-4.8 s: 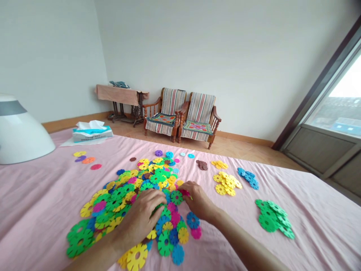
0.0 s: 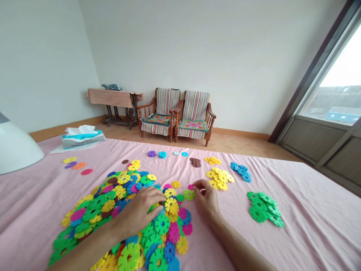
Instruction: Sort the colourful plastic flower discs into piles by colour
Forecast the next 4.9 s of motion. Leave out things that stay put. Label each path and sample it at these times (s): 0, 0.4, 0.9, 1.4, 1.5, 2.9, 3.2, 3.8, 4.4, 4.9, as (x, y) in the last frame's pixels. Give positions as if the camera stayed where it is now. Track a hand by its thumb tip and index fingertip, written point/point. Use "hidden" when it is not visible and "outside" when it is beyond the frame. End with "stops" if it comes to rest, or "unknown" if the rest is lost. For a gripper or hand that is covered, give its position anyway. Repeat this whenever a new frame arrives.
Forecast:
small pink flower disc: (191, 187) (180, 168) stops
small light blue flower disc: hidden hidden hidden hidden hidden (168, 189) (175, 161) (176, 151) (172, 147) (171, 151)
left hand: (162, 207)/(168, 204) (155, 199)/(159, 201) (156, 199)/(158, 204) (156, 198)/(159, 202) (157, 199)/(159, 202) (166, 186)/(166, 191) (175, 158)/(173, 158) (177, 149)/(175, 149) (171, 146)/(168, 144) (170, 146)/(167, 143)
right hand: (195, 187)/(194, 189) (185, 168)/(183, 168) (176, 181)/(171, 177) (190, 205)/(183, 205) (188, 205)/(180, 202) (199, 193)/(195, 196) (198, 193)/(195, 198) stops

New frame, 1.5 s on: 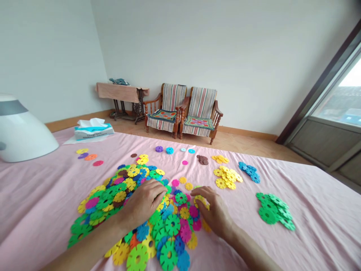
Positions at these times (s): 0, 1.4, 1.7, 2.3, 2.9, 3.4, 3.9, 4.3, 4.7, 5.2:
small light blue flower disc: hidden (176, 184) (181, 157) (182, 148) (178, 143) (177, 147) stops
small light blue flower disc: hidden hidden hidden hidden hidden hidden (170, 207) (170, 208) (168, 210) (174, 185)
left hand: (165, 192)/(168, 196) (174, 181)/(174, 186) (182, 154)/(180, 154) (184, 145)/(181, 145) (177, 142)/(174, 140) (177, 141)/(174, 139) (179, 169)/(181, 169) (166, 214)/(175, 208) (164, 215)/(172, 206) (172, 184)/(171, 183)
right hand: (196, 200)/(188, 198) (207, 190)/(202, 193) (206, 190)/(202, 195) (204, 190)/(200, 196) stops

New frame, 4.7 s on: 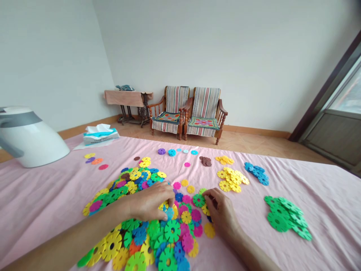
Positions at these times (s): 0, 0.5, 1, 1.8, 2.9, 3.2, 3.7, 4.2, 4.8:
small light blue flower disc: (169, 214) (175, 188) (176, 145) hidden hidden hidden hidden hidden hidden
small light blue flower disc: hidden hidden hidden hidden hidden hidden hidden (158, 179) (165, 175)
heap of mixed colour flower discs: (144, 220) (144, 220) (144, 220) (144, 220) (144, 215) (144, 216) (151, 210) stops
left hand: (164, 220)/(172, 210) (172, 188)/(172, 186) (174, 141)/(171, 140) (180, 145)/(179, 142) outside/(172, 230) outside/(188, 227) (175, 202)/(181, 197) (156, 183)/(158, 180) (161, 174)/(162, 179)

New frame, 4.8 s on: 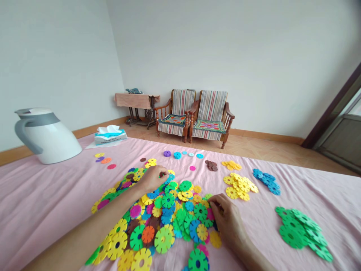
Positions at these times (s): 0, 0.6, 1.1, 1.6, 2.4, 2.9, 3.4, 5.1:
small light blue flower disc: (170, 178) (185, 148) hidden hidden hidden hidden hidden hidden
left hand: (167, 176)/(167, 181) (183, 148)/(181, 146) (183, 148)/(180, 146) unknown

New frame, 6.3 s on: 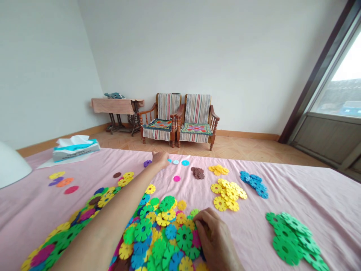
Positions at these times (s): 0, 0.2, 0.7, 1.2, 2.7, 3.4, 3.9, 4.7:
right hand: (197, 219)/(193, 229) (197, 220)/(193, 229) (198, 220)/(193, 228) (199, 222)/(194, 228) (188, 243)/(181, 236) outside (200, 218)/(200, 225) (196, 228)/(193, 230)

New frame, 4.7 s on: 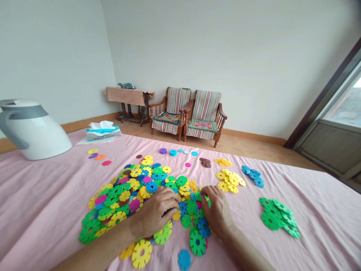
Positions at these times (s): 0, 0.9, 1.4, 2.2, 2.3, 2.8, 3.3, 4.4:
left hand: (177, 208)/(181, 215) (179, 213)/(182, 218) (189, 205)/(191, 203) (165, 217)/(174, 186) (175, 214)/(184, 184) outside/(188, 227) (177, 204)/(186, 184) (176, 195)/(182, 193)
right hand: (204, 197)/(202, 198) (204, 194)/(202, 194) (207, 191)/(206, 193) (208, 192)/(206, 193) (208, 192)/(206, 193) (210, 190)/(209, 189) (213, 188)/(210, 188) (199, 201)/(197, 189)

